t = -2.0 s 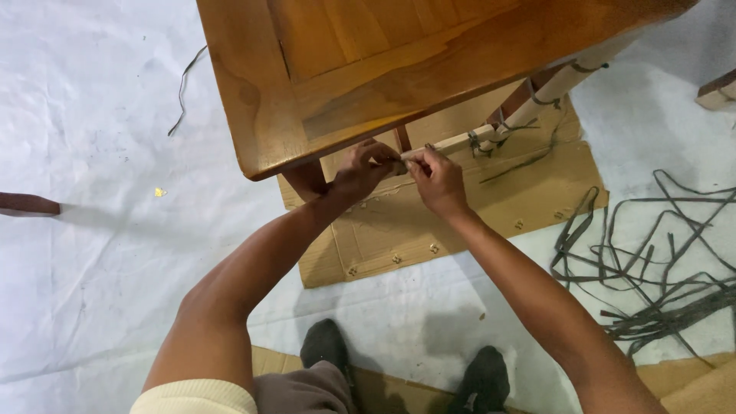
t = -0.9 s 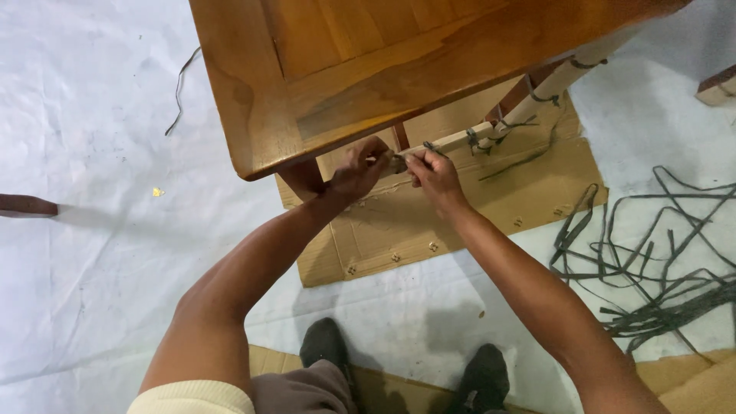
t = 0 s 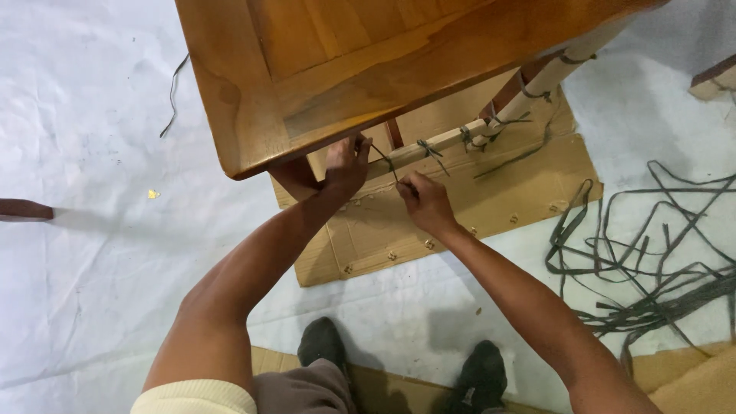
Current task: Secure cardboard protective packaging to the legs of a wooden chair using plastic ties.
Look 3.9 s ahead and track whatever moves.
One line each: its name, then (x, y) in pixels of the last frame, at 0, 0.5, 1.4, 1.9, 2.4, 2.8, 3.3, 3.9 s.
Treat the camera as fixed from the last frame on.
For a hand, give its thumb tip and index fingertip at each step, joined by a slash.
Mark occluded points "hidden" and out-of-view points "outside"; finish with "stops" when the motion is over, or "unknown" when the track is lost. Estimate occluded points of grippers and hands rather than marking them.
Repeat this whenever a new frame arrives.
left hand: (370, 144)/(364, 148) (371, 140)/(367, 145) (391, 161)/(392, 149) (385, 164)/(385, 159) (384, 164)/(385, 159) (384, 161)/(384, 155) (384, 160)/(384, 156) (382, 156)/(380, 157)
right hand: (399, 187)/(400, 189) (402, 189)/(402, 185) (391, 160)/(388, 168) (391, 158)/(395, 172) (393, 158)/(392, 156) (390, 164)/(389, 160) stops

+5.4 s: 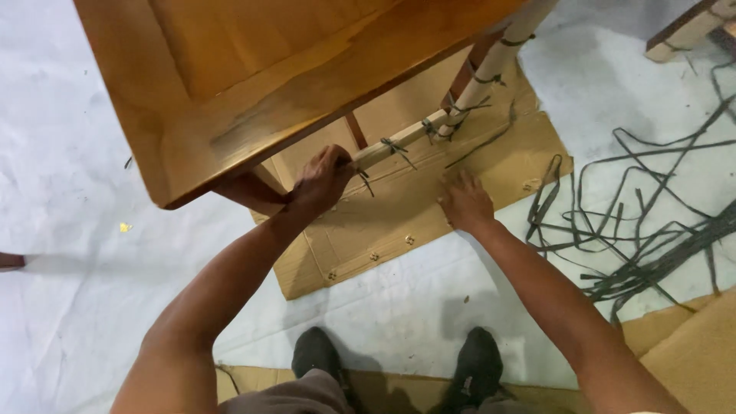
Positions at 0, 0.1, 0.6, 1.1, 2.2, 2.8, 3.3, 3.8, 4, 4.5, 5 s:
short black plastic tie: hidden hidden hidden hidden (578, 212) (472, 220) (437, 255) (424, 258) (421, 252) (389, 234) (372, 211)
left hand: (354, 171)/(348, 161) (356, 173)/(351, 157) (352, 201)/(360, 161) (378, 204)/(389, 171) (395, 272)/(396, 266) (418, 257)/(438, 239) (415, 253)/(418, 254) (385, 247)/(387, 242) (360, 210)/(369, 180) (345, 196)/(341, 170) (343, 180)/(346, 179)
right hand: (441, 200)/(441, 180) (440, 202)/(442, 182) (466, 251)/(459, 237) (513, 277)/(509, 272) (573, 226)/(570, 216) (487, 239)/(475, 234) (455, 262)/(455, 263) (446, 267)/(445, 267) (445, 266)/(442, 265) (405, 242)/(399, 239) (382, 214)/(381, 230)

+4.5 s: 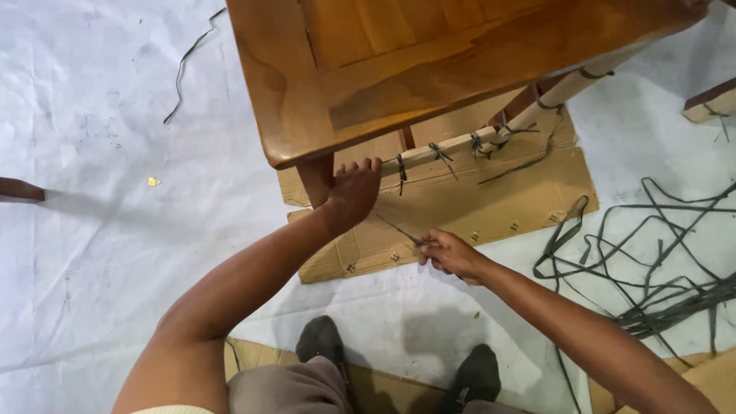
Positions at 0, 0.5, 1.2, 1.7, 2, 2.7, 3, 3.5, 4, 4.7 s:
short black plastic tie: (411, 238) (399, 212) (388, 226) (366, 232) (367, 237) (373, 230) (355, 200) (333, 192) (341, 188) (358, 184)
left hand: (371, 192)/(372, 166) (372, 176)/(375, 176) (373, 223)/(372, 206) (345, 207)/(340, 203) (356, 207)/(352, 186) (355, 180)/(354, 184) (354, 198)/(349, 181) (333, 208)/(335, 200) (337, 207)/(345, 197) (348, 194)/(358, 189)
right hand: (424, 249)/(418, 245) (409, 217)/(404, 233) (376, 203)/(370, 207) (352, 195)/(351, 197) (358, 218)/(358, 217) (356, 202)/(352, 211) (359, 214)/(353, 204) (347, 215)/(335, 207) (354, 179)/(360, 200) (370, 161)/(359, 168)

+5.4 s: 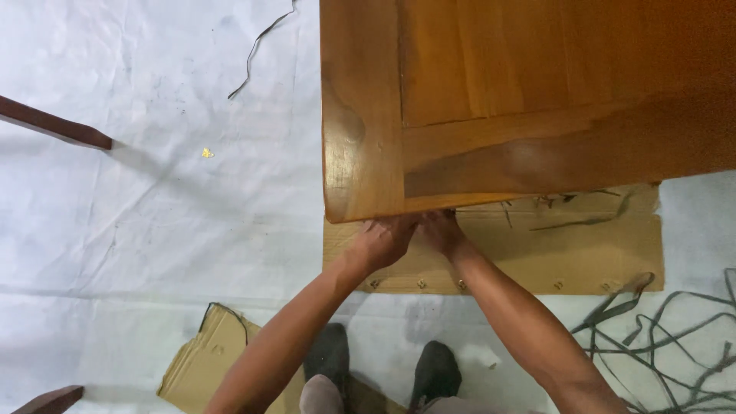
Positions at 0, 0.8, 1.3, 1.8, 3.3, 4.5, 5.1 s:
left hand: (413, 223)/(418, 219) (413, 220)/(413, 213) (416, 227)/(413, 230) (415, 237)/(414, 233) (412, 212)/(428, 192) (408, 209)/(415, 198) (420, 216)/(418, 207)
right hand: (415, 223)/(416, 215) (418, 227)/(416, 228) (418, 244)/(416, 248) (434, 217)/(432, 221) (421, 214)/(418, 211) (418, 222)/(416, 217) (433, 212)/(425, 210)

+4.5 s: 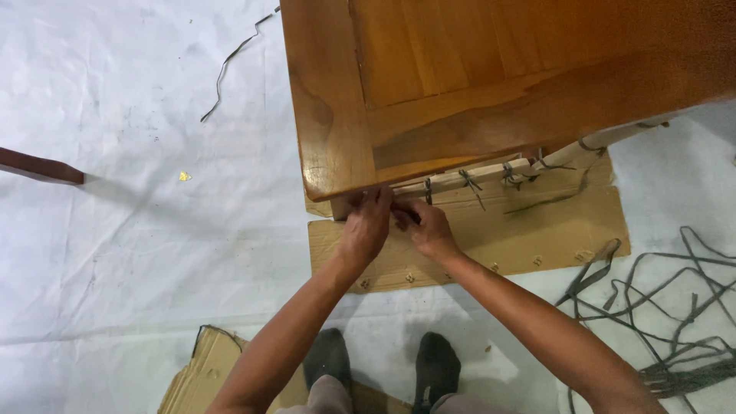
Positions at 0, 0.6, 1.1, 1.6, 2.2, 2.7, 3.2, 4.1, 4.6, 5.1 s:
left hand: (383, 206)/(388, 195) (394, 211)/(392, 204) (391, 206)/(388, 201) (399, 202)/(389, 201) (397, 195)/(393, 189) (400, 198)/(400, 194) (389, 200)/(395, 190) stops
right hand: (393, 216)/(391, 213) (406, 206)/(398, 205) (411, 206)/(405, 202) (401, 213)/(404, 208) (399, 219)/(397, 214) (394, 205)/(393, 199) (397, 201)/(395, 202) (391, 200)/(392, 195) (399, 201)/(394, 199) (398, 200)/(394, 197)

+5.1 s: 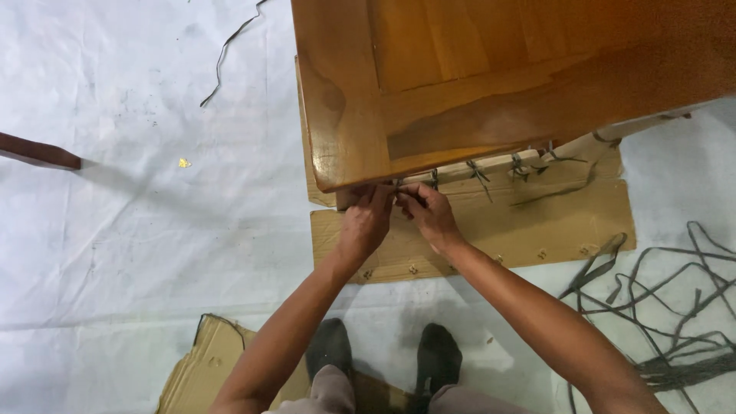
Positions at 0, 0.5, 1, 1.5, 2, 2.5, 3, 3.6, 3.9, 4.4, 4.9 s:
short black plastic tie: (397, 189) (398, 193) (400, 194) (399, 195) (399, 215) stops
left hand: (390, 199)/(390, 195) (385, 198)/(385, 186) (387, 196)/(384, 181) (392, 193)/(392, 180) (391, 252)/(397, 216) (395, 289)/(401, 271) (412, 314)/(424, 299) (540, 389)/(548, 382) (518, 366)/(531, 359) (533, 347)/(538, 339) (640, 408)/(638, 404)
right hand: (399, 195)/(395, 192) (403, 207)/(403, 205) (409, 216)/(408, 214) (410, 228)/(411, 224) (417, 274)/(419, 274) (432, 284)/(433, 284) (475, 309)/(474, 308) (567, 394)/(563, 393) outside (642, 404)/(634, 403) outside

